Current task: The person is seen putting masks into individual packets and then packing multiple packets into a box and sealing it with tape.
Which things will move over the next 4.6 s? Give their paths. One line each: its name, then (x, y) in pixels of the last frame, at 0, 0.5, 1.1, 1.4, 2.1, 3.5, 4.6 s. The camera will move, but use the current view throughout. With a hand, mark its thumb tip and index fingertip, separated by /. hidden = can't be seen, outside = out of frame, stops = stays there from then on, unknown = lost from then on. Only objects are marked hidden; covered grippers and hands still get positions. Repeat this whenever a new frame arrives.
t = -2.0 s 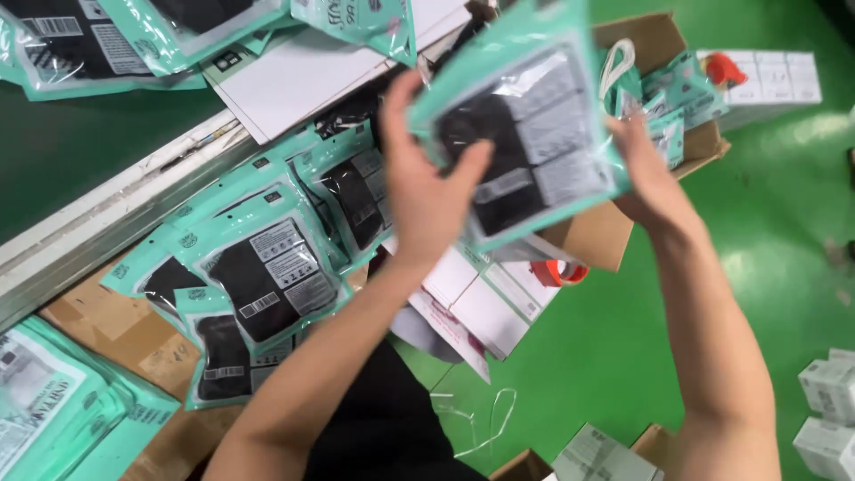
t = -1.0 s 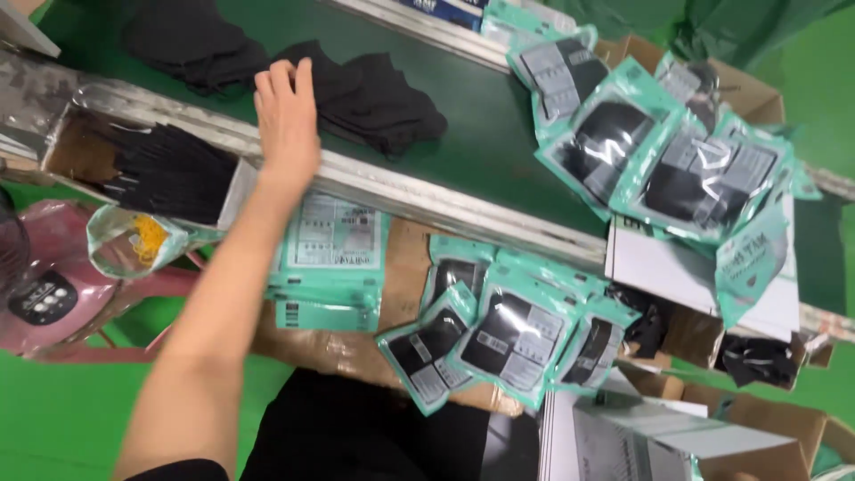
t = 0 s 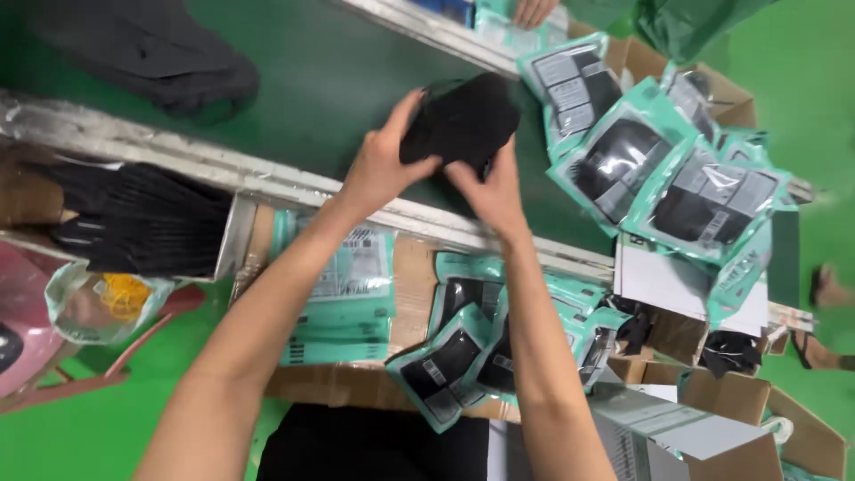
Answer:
stack of black masks: (461, 123) (481, 219) (398, 320) (407, 322) (427, 335) (439, 402) (467, 310)
teal plastic mask packet: (341, 267) (330, 253) (371, 259) (374, 240) (416, 314) (455, 388) (484, 306)
left hand: (442, 177)/(423, 92) (342, 298)/(343, 292) (362, 293)/(366, 283) (349, 299)/(337, 273) (420, 371)/(424, 342) (439, 374)/(441, 361) (478, 321)/(486, 287)
right hand: (452, 171)/(494, 112) (508, 222)/(504, 205) (403, 301)/(419, 291) (422, 299)/(436, 276) (436, 335)/(449, 320) (486, 382)/(487, 370) (700, 255)/(761, 197)

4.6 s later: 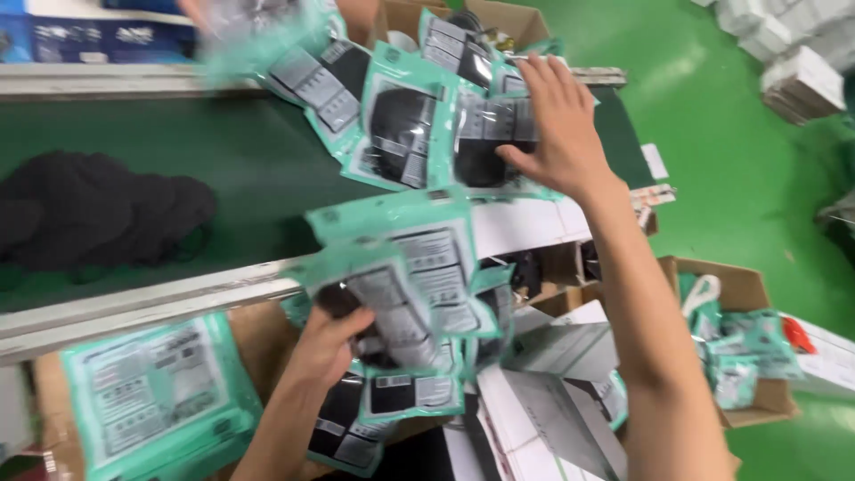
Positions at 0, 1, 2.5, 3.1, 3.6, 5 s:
stack of black masks: (358, 318) (238, 297) (348, 226) (719, 402) hidden hidden
teal plastic mask packet: (371, 305) (254, 286) (363, 222) (729, 380) (610, 358) hidden
bunch of teal mask packets: (421, 261) (262, 210) (344, 165) (669, 324) (578, 339) hidden
filled teal mask packet: (497, 140) (428, 104) (394, 146) hidden hidden hidden
white printed cardboard box: (568, 374) (568, 374) (568, 374) (587, 324) (608, 345) (565, 351)
left hand: (371, 323)/(368, 285) (256, 303)/(244, 265) (350, 246)/(327, 165) (571, 409)/(598, 366) (569, 425)/(586, 410) (506, 342)/(531, 318)
right hand: (508, 159)/(516, 86) (424, 127)/(438, 115) (403, 222)/(413, 178) (731, 375)/(706, 332) (597, 370)/(602, 316) (581, 360)/(593, 330)

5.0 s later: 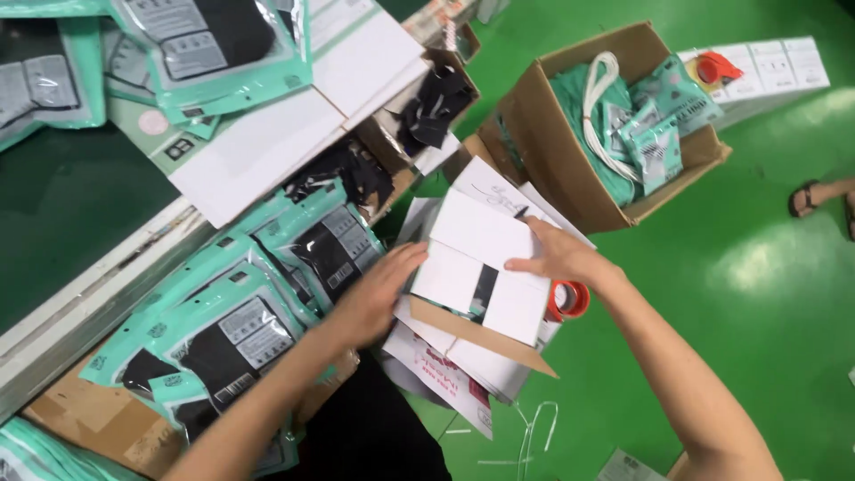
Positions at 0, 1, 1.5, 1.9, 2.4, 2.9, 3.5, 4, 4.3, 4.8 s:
white printed cardboard box: (481, 274) (458, 271) (481, 267) (487, 272) (457, 283) (461, 273) (498, 279) (492, 274) (553, 166) (564, 157)
orange tape dispenser: (566, 299) (566, 299) (554, 287) (603, 269) (552, 293) (495, 271) (626, 350) (576, 340) (635, 257) (598, 263)
left hand: (414, 287)/(432, 253) (443, 262)/(443, 231) (449, 262)/(456, 229) (453, 259)/(465, 229) (510, 252)/(500, 264) (414, 245)/(389, 221) (483, 295)/(472, 210) (503, 299)/(498, 259) (520, 171)/(526, 117) (453, 213)/(445, 190)
right hand: (509, 268)/(521, 225) (415, 188)/(424, 181) (549, 289)/(560, 287) (636, 279)/(616, 278) (584, 297)/(569, 287) (516, 269)/(524, 274) (649, 341)/(646, 341) (579, 339)/(589, 342) (664, 263)/(651, 274) (624, 284)/(606, 271)

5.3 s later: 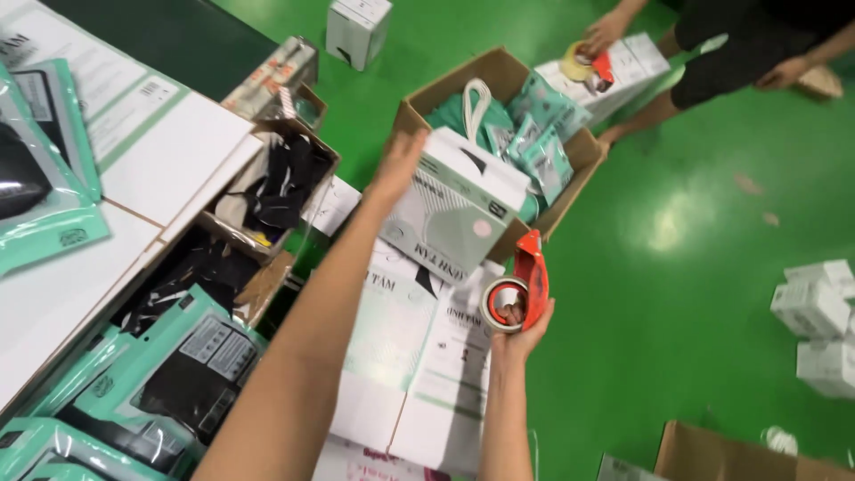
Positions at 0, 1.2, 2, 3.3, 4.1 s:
white printed cardboard box: (454, 203) (366, 115) stops
orange tape dispenser: (517, 287) (488, 318) (482, 377) (482, 377) (529, 394)
white folding box with thank-you print: (407, 341) (434, 280) (428, 301) (426, 346) (419, 375)
left hand: (427, 140)/(407, 133) (410, 238)/(401, 215) (434, 464)/(426, 393) (365, 385)/(365, 332) (418, 374)/(415, 344)
right hand: (552, 298)/(533, 283) (524, 319)/(501, 307) (462, 161)/(473, 133) (508, 300)/(509, 277) (590, 337)/(564, 319)

